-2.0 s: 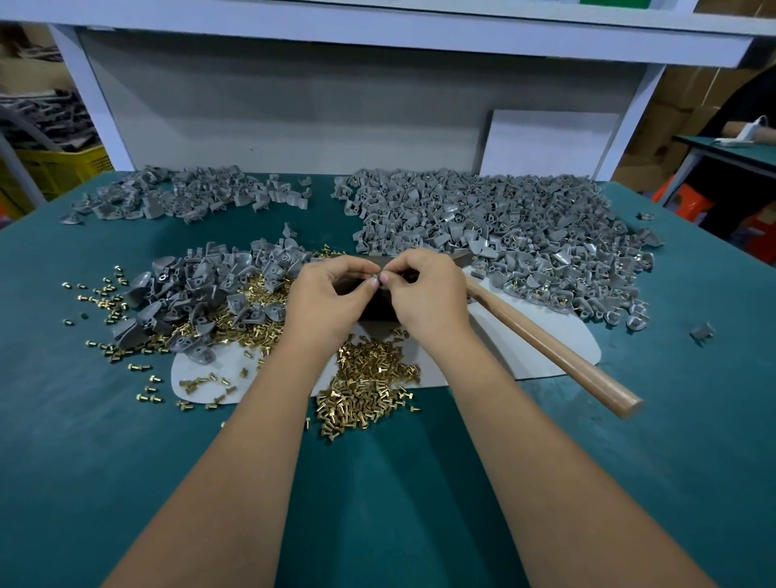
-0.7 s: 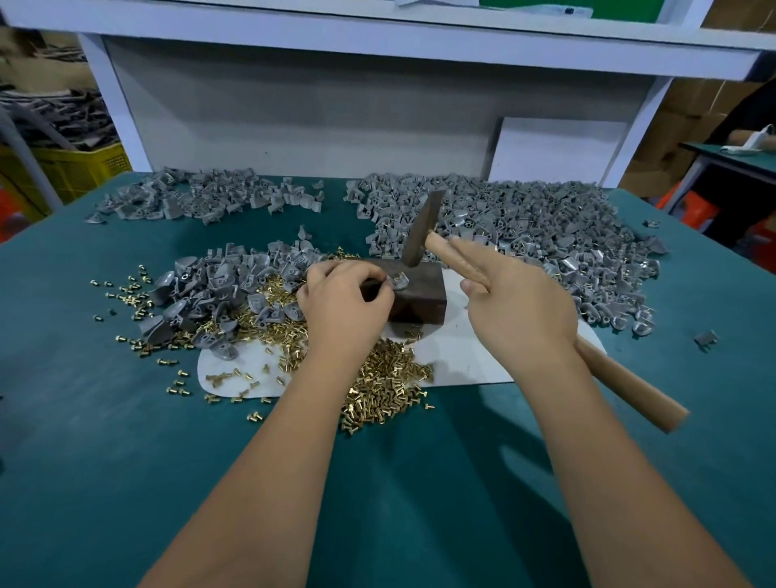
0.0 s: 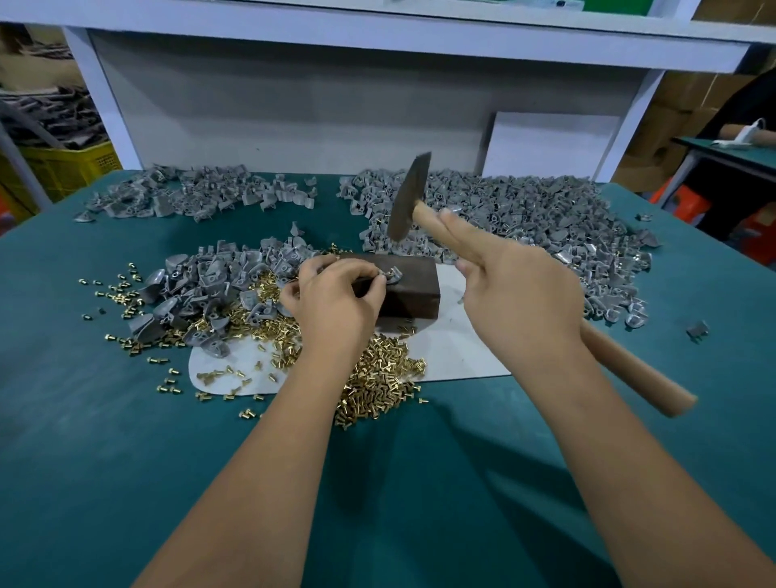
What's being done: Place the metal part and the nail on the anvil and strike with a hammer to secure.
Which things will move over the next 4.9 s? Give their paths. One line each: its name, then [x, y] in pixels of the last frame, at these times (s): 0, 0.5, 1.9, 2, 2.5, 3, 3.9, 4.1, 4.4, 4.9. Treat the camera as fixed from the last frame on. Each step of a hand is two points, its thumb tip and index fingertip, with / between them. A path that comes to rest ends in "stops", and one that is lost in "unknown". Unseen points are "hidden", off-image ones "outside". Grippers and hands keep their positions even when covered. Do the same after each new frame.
wooden-handled hammer: [509, 276] [504, 290] [485, 315] [489, 294] [499, 288] [516, 307] [536, 345] stops
small gray metal part: [392, 275] [393, 275] [392, 276] [392, 274] [392, 276] [391, 276] [402, 274] [412, 268] [419, 262] [421, 261]
left hand: [377, 271]/[378, 273] [379, 273]/[379, 271] [377, 270]/[377, 269] [377, 269]/[376, 268] [375, 272]/[379, 275] [378, 272]/[384, 282] [388, 271]/[391, 277] [400, 270]/[402, 265] [416, 272]/[413, 264] [421, 267]/[417, 250]
right hand: [463, 256]/[443, 200] [463, 277]/[431, 208] [444, 286]/[419, 222] [453, 266]/[432, 197] [475, 258]/[467, 211] [491, 274]/[493, 263] [426, 275]/[424, 258] [421, 277]/[419, 255] [423, 277]/[424, 242] [432, 265]/[410, 260]

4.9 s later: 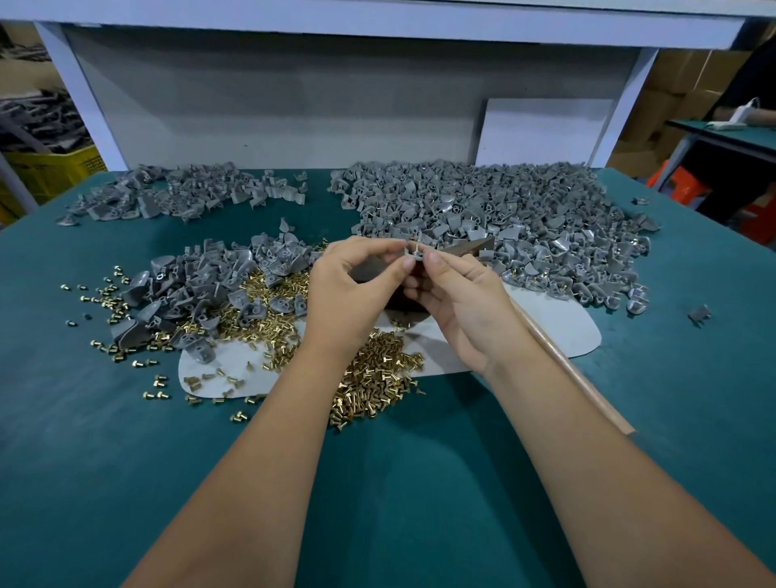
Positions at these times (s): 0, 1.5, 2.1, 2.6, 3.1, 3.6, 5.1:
wooden-handled hammer: [536, 330] [536, 330] [528, 312] [495, 300] [487, 299] [484, 315] [506, 317]
small gray metal part: [413, 252] [403, 254] [381, 266] stops
left hand: [413, 259]/[409, 241] [399, 264]/[393, 247] [374, 269]/[380, 263] [373, 267]/[373, 263] [369, 263]/[365, 258] [368, 265]/[366, 262] [361, 263]/[366, 237]
right hand: [425, 256]/[403, 252] [429, 261]/[419, 250] [500, 291]/[511, 280] [456, 285]/[418, 214] [453, 301]/[422, 222] [450, 314]/[414, 236] [470, 295]/[441, 228]

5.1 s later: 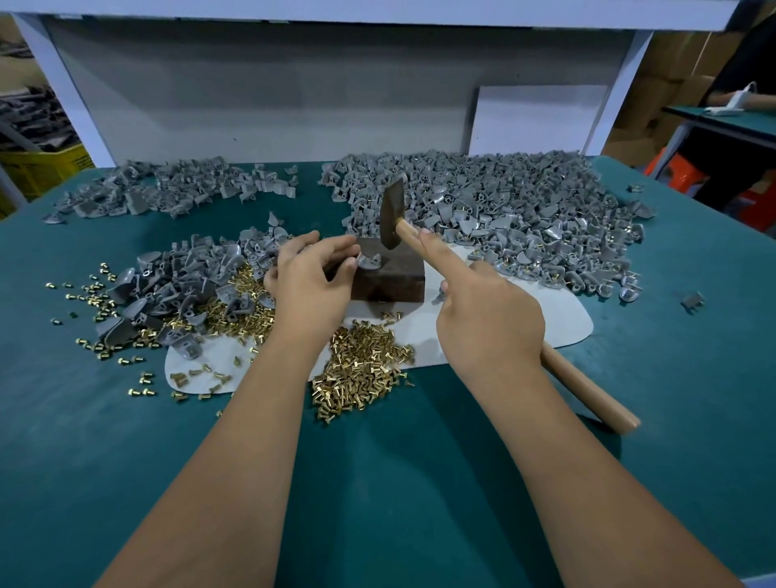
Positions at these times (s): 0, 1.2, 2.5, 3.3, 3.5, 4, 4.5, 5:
wooden-handled hammer: [491, 306] [490, 297] [494, 266] [495, 285] [486, 292] [484, 260] [498, 292] [500, 303]
small gray metal part: [369, 261] [373, 261] [374, 259] [373, 258] [372, 261] [372, 257] [375, 245] [312, 227]
left hand: [349, 255]/[354, 229] [361, 255]/[364, 250] [352, 255]/[352, 253] [354, 252]/[359, 256] [353, 251]/[357, 256] [356, 254]/[356, 257] [363, 241]/[371, 246] [334, 231]/[336, 232]
right hand: [458, 285]/[428, 217] [449, 274]/[422, 210] [454, 250]/[420, 163] [444, 256]/[414, 198] [442, 267]/[402, 202] [444, 229]/[415, 148] [480, 273]/[476, 240] [466, 273]/[472, 266]

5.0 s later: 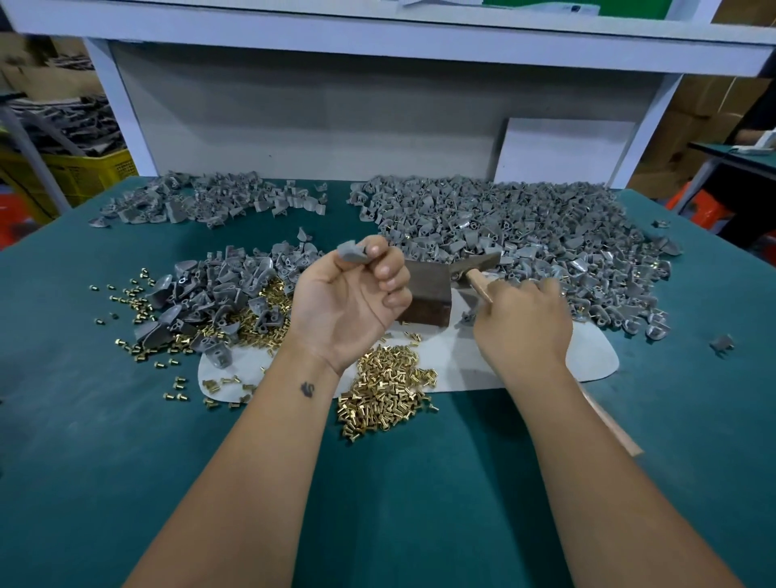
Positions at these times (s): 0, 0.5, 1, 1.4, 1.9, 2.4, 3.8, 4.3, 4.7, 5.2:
wooden-handled hammer: [527, 333] [526, 335] [535, 351] stops
small gray metal part: [353, 251] [334, 270] [352, 280] [390, 260] hidden hidden hidden hidden hidden hidden
small gray metal part: hidden hidden hidden hidden hidden hidden [383, 271] [380, 274] [388, 277] [398, 282]
left hand: [372, 255]/[376, 257] [371, 267]/[370, 269] [394, 270]/[385, 284] [386, 255]/[419, 269] [287, 250]/[303, 236] [297, 296]/[313, 278] [358, 270]/[377, 244] [382, 274]/[384, 246] [379, 278]/[386, 256] [389, 275]/[391, 268]
right hand: [492, 301]/[499, 294] [482, 298]/[480, 278] [389, 283]/[400, 230] [400, 259]/[397, 240] [447, 223]/[484, 170] [330, 329]/[317, 291] [367, 357]/[376, 346] [377, 335]/[377, 334] [413, 279]/[395, 271] [402, 267]/[400, 266]

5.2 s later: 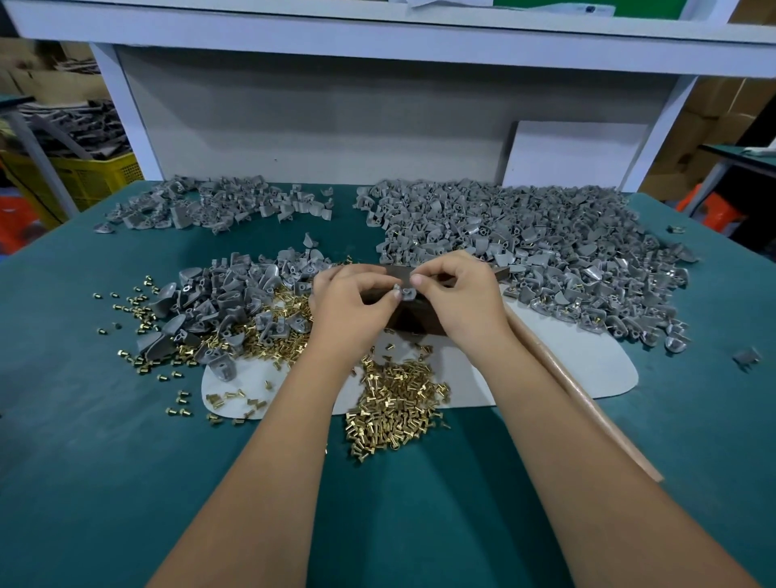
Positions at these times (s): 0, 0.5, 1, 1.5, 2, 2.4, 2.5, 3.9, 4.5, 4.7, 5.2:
wooden-handled hammer: [552, 366] [552, 366] [552, 366] [552, 366] [552, 366] [552, 366] [552, 366] [552, 366] [538, 349] [543, 335] [552, 319]
right hand: [411, 276]/[409, 275] [401, 278]/[403, 283] [403, 278]/[404, 285] [404, 283]/[402, 284] [410, 280]/[406, 286] [410, 279]/[409, 287] [408, 277]/[407, 285] [410, 280]/[408, 288] [510, 322]/[524, 323] [507, 304]/[529, 305] [491, 292]/[468, 247]

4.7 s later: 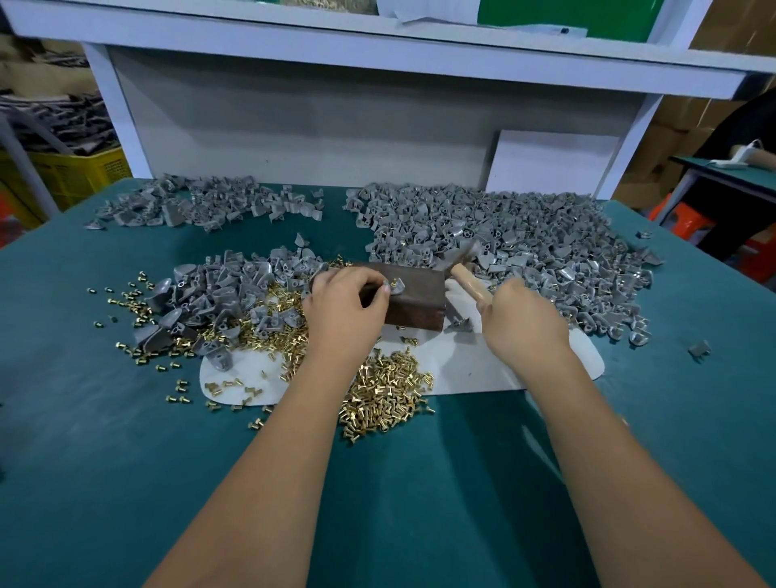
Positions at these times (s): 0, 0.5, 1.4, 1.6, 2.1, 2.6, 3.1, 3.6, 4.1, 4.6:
wooden-handled hammer: [519, 327] [524, 310] [518, 317] [512, 322] [512, 321] [510, 308] [505, 325] [505, 310] [508, 314] [520, 312]
right hand: [487, 301]/[508, 302] [472, 288]/[452, 246] [465, 288]/[440, 230] [465, 296]/[439, 227] [467, 301]/[439, 234] [470, 293]/[453, 228] [463, 304]/[433, 240] [472, 311]/[449, 246] [471, 311]/[446, 247] [497, 286]/[488, 262]

